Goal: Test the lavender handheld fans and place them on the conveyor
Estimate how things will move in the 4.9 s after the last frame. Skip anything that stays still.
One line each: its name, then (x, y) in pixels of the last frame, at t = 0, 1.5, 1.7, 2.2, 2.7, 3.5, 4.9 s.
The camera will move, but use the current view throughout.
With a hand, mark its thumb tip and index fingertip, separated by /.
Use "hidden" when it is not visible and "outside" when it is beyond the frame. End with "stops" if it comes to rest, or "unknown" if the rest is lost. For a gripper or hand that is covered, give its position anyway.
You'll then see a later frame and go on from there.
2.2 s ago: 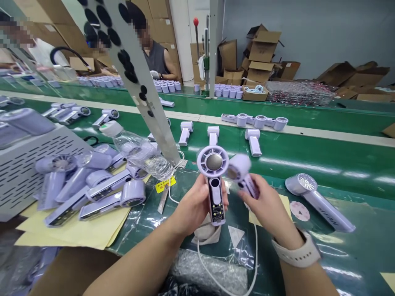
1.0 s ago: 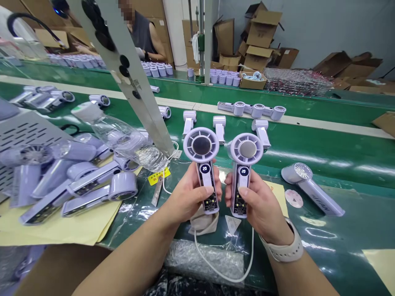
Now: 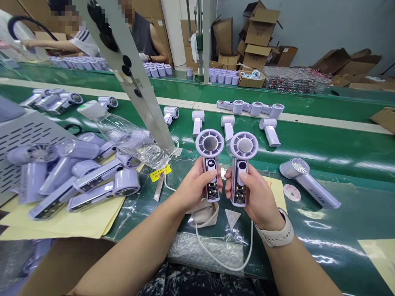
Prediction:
lavender handheld fan: (210, 163) (210, 160) (209, 173) (215, 170) (207, 171) (156, 182) (224, 173)
lavender handheld fan: (242, 166) (245, 164) (236, 172) (230, 173) (230, 173) (236, 185) (251, 177)
lavender handheld fan: (270, 131) (270, 131) (270, 131) (287, 129) (268, 128) (203, 170) (203, 170)
lavender handheld fan: (228, 127) (228, 127) (228, 127) (228, 127) (247, 128) (193, 190) (193, 190)
left hand: (221, 170)/(215, 165) (220, 169)/(214, 164) (220, 182)/(222, 172) (222, 177)/(224, 171) (212, 181)/(217, 169) (166, 191)/(171, 186) (220, 175)/(227, 167)
right hand: (237, 170)/(232, 174) (243, 167)/(239, 163) (242, 165)/(231, 159) (282, 136)/(283, 138) (256, 140)/(262, 140) (218, 216)/(220, 197) (259, 169)/(243, 171)

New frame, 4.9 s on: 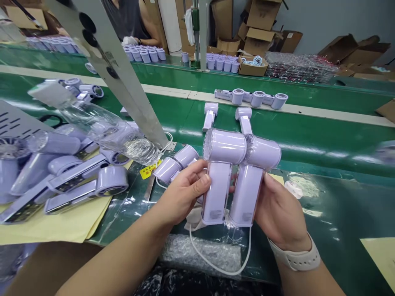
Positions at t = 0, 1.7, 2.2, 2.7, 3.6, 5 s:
lavender handheld fan: (220, 173) hidden (277, 211) hidden hidden hidden
lavender handheld fan: (244, 120) (244, 120) (244, 120) (244, 120) (183, 160) (145, 175)
lavender handheld fan: (210, 116) (210, 116) (210, 116) (210, 116) (205, 155) (166, 149)
white charging cable: (225, 273) (225, 273) (225, 273) (225, 273) (225, 273) (201, 295)

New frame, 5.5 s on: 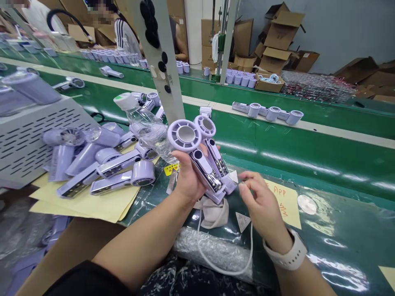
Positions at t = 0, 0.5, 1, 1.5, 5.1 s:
lavender handheld fan: (194, 158) (227, 173) (227, 172) (224, 173) (249, 135)
lavender handheld fan: (213, 148) (237, 147) (230, 144) (224, 142) (218, 162)
white charging cable: (231, 273) (238, 263) stops
left hand: (174, 150)/(208, 162) (221, 186)/(238, 186) unknown
right hand: (241, 185)/(240, 193) (240, 196)/(254, 195) (241, 195)/(254, 192) (238, 194)/(245, 186) (255, 150)/(256, 152)

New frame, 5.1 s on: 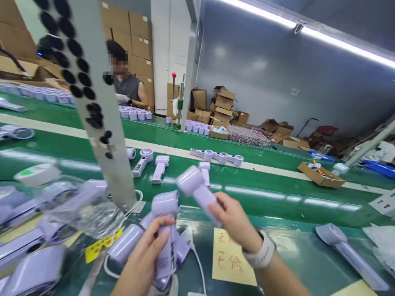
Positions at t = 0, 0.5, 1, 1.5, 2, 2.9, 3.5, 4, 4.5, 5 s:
lavender handheld fan: (199, 191) (204, 170) (206, 164) stops
lavender handheld fan: (165, 230) (169, 232) (173, 234) (143, 240) (123, 245) (117, 255) (150, 251) (167, 227) (173, 230) (168, 227)
lavender handheld fan: (204, 172) (204, 172) (215, 172) (147, 253) (133, 256) (135, 243) (152, 245) (204, 242) (193, 248) (193, 248)
white charging cable: (201, 271) (201, 271) (201, 271) (201, 271) outside outside outside stops

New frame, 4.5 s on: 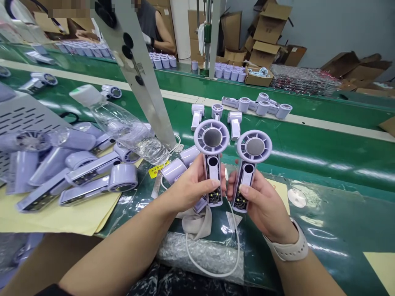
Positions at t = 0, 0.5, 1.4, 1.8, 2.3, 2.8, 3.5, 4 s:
lavender handheld fan: (212, 160) (206, 157) (214, 161) (213, 172) (217, 172) (229, 176) (220, 195) (185, 223)
lavender handheld fan: (249, 167) (249, 168) (252, 165) (254, 183) (257, 182) (264, 178) (262, 202) (338, 248)
left hand: (225, 182)/(220, 166) (217, 171)/(216, 161) (226, 175)/(218, 163) (206, 172)/(211, 164) (222, 177)/(226, 172) (225, 186)/(222, 161) (225, 197)/(227, 184) (170, 199)/(178, 140)
right hand: (239, 184)/(237, 177) (243, 178)/(238, 173) (251, 171)/(246, 172) (259, 176)/(241, 175) (266, 169)/(248, 179) (271, 166)/(260, 160) (246, 220)/(279, 173) (336, 260)/(320, 184)

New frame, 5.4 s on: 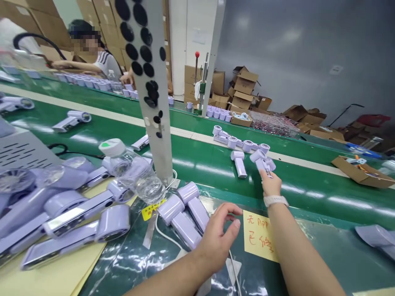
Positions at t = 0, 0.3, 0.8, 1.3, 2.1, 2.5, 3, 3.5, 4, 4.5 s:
lavender handheld fan: (262, 165) (229, 180) (216, 192) (205, 198) (239, 263) (214, 235) (214, 218) (222, 197) (228, 203) (226, 203)
lavender handheld fan: (267, 156) (233, 178) (230, 191) (221, 197) (265, 285) (248, 244) (240, 209) (275, 208) (263, 209) (263, 211)
lavender handheld fan: (239, 163) (239, 163) (239, 163) (239, 163) (239, 163) (239, 163) (250, 206) (248, 219) stops
beige wiping cloth: (201, 277) (201, 277) (201, 277) (212, 275) (251, 224) hidden hidden hidden hidden hidden
left hand: (241, 217)/(241, 213) (211, 188)/(216, 178) (210, 190)/(222, 191) (195, 186)/(215, 197) (240, 221)/(254, 274) (204, 202)/(227, 253) (216, 220)/(225, 214) (241, 217)/(234, 202) (249, 227)/(237, 211) (245, 221)/(237, 211)
right hand: (257, 165)/(258, 167) (233, 199)/(233, 189) (219, 225)/(219, 209) (224, 264)/(227, 278) (251, 217)/(240, 219) (241, 171)/(241, 174) (242, 219)/(239, 205) (264, 224)/(260, 212) (255, 223)/(250, 217) (257, 223)/(250, 219)

